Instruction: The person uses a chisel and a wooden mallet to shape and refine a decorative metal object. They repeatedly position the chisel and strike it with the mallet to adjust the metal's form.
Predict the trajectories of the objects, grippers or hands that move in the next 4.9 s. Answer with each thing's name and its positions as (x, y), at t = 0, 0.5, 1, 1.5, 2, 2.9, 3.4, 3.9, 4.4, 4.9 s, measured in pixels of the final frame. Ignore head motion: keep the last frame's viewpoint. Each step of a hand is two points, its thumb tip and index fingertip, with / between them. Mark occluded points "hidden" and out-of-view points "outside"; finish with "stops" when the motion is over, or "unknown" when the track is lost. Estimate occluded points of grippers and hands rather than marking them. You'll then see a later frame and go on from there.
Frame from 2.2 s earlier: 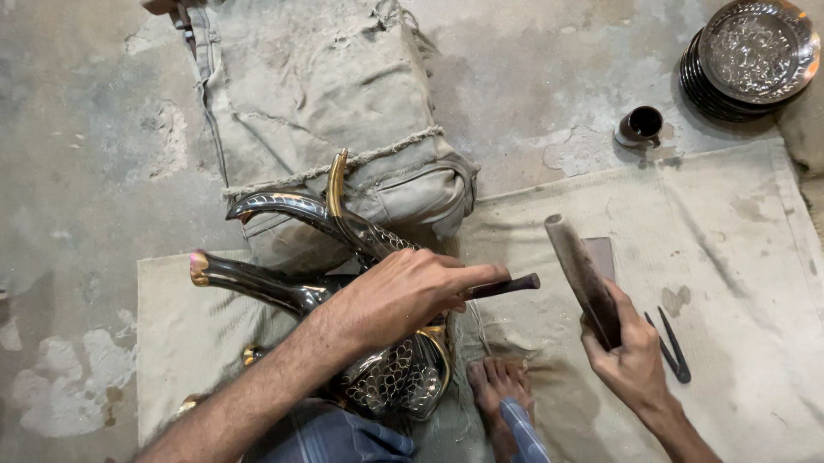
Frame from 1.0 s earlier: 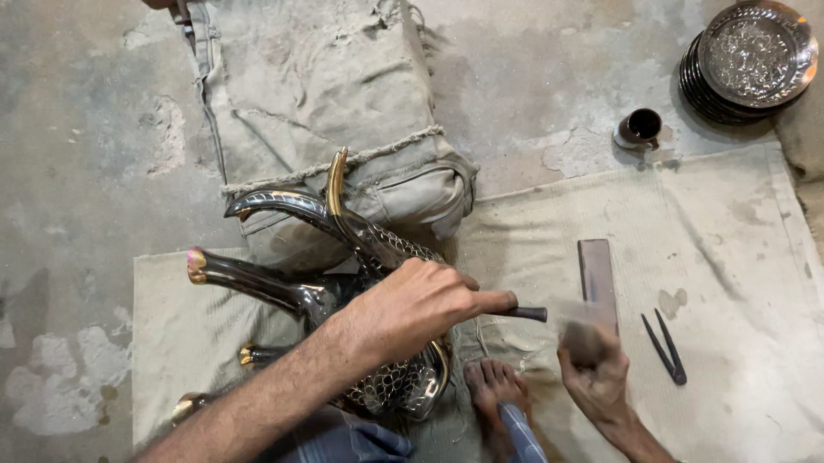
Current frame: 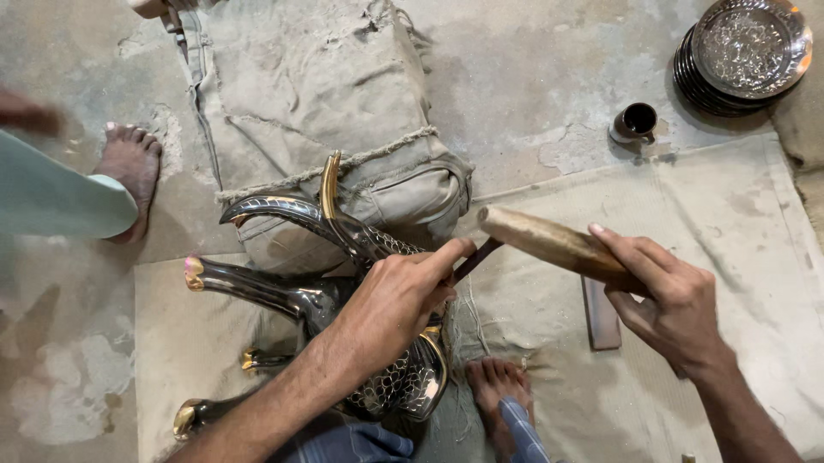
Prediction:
dark metal chisel: (472, 261) (465, 248) (464, 250) (475, 262) (495, 276) (506, 304) (515, 309) (514, 301) (518, 313) (425, 239)
wooden mallet stick: (573, 252) (586, 239) (581, 227) (598, 227) (651, 250) (657, 321) (584, 327) (578, 308) (620, 332) (580, 300)
left hand: (447, 286)/(470, 242) (457, 285)/(457, 229) (456, 286)/(458, 235) (460, 291)/(472, 245) (464, 300)/(497, 257) (470, 302)/(515, 286) (451, 295)/(519, 284) (466, 301)/(525, 283) (459, 296)/(519, 291) (416, 271)/(427, 220)
right hand: (602, 286)/(600, 230) (613, 284)/(605, 218) (619, 264)/(604, 201) (608, 270)/(607, 213) (599, 305)/(617, 255) (582, 335)/(608, 307) (579, 338)/(597, 314) (566, 341)/(578, 311) (569, 338)/(595, 316) (554, 338)/(566, 301)

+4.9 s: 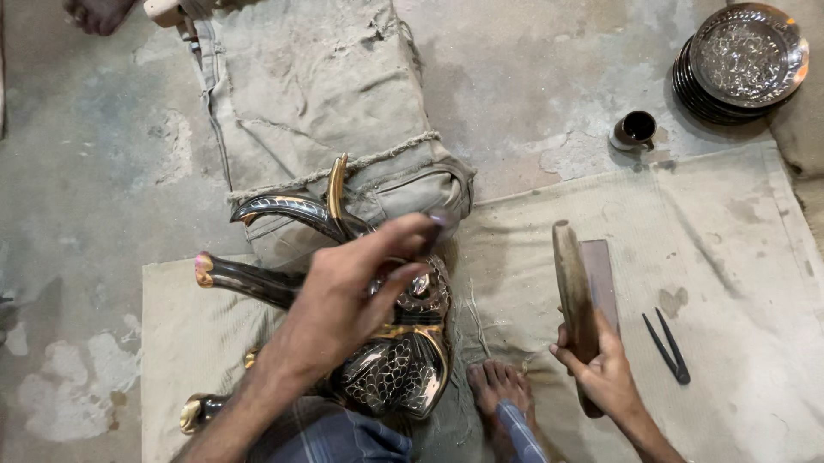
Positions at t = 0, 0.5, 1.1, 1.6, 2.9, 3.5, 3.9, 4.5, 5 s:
dark metal chisel: (427, 239) (388, 236) (407, 237) (400, 238) (405, 242) (409, 243) (428, 244) (464, 276) (479, 288)
wooden mallet stick: (578, 309) (575, 272) (528, 248) (560, 184) (558, 189) (539, 168) (565, 198) (563, 268) (558, 287)
left hand: (418, 270)/(430, 220) (403, 272)/(379, 215) (404, 274)/(400, 221) (401, 270)/(392, 222) (412, 276)/(396, 227) (410, 273)/(403, 223) (416, 277)/(424, 227) (422, 299)/(461, 258) (415, 303)/(469, 273)
right hand: (552, 346)/(564, 310) (556, 315)/(567, 262) (554, 284)/(534, 226) (593, 227)/(557, 154) (585, 218)/(542, 161) (590, 223)/(555, 152) (584, 247)/(570, 186) (570, 283)/(583, 255) (562, 295)/(575, 270)

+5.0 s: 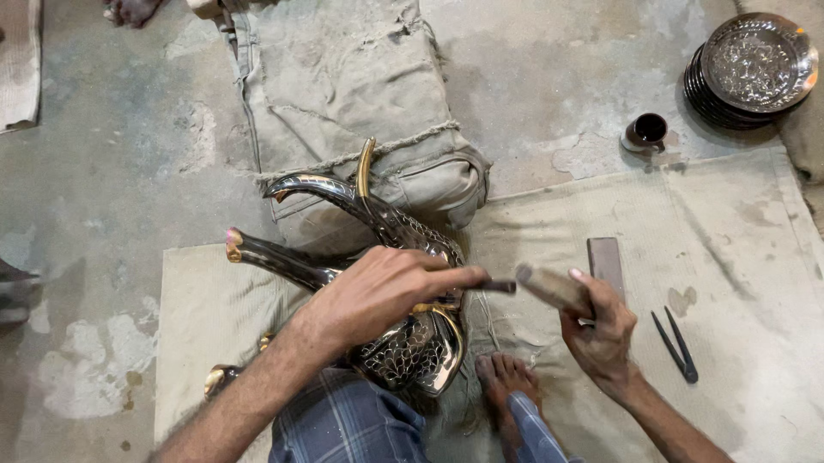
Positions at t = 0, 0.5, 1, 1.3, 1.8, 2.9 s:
dark metal chisel: (487, 284) (420, 253) (413, 257) (422, 251) (458, 259) (449, 262)
wooden mallet stick: (563, 293) (571, 222) (550, 217) (542, 210) (592, 222) (583, 215)
left hand: (425, 297)/(478, 270) (419, 280)/(415, 230) (419, 280)/(410, 230) (420, 281)/(418, 234) (438, 288)/(457, 242) (429, 289)/(446, 247)
right hand: (566, 301)/(579, 276) (579, 274)/(590, 211) (581, 245)/(540, 183) (578, 241)/(551, 175) (580, 264)/(579, 212) (582, 280)/(603, 212)

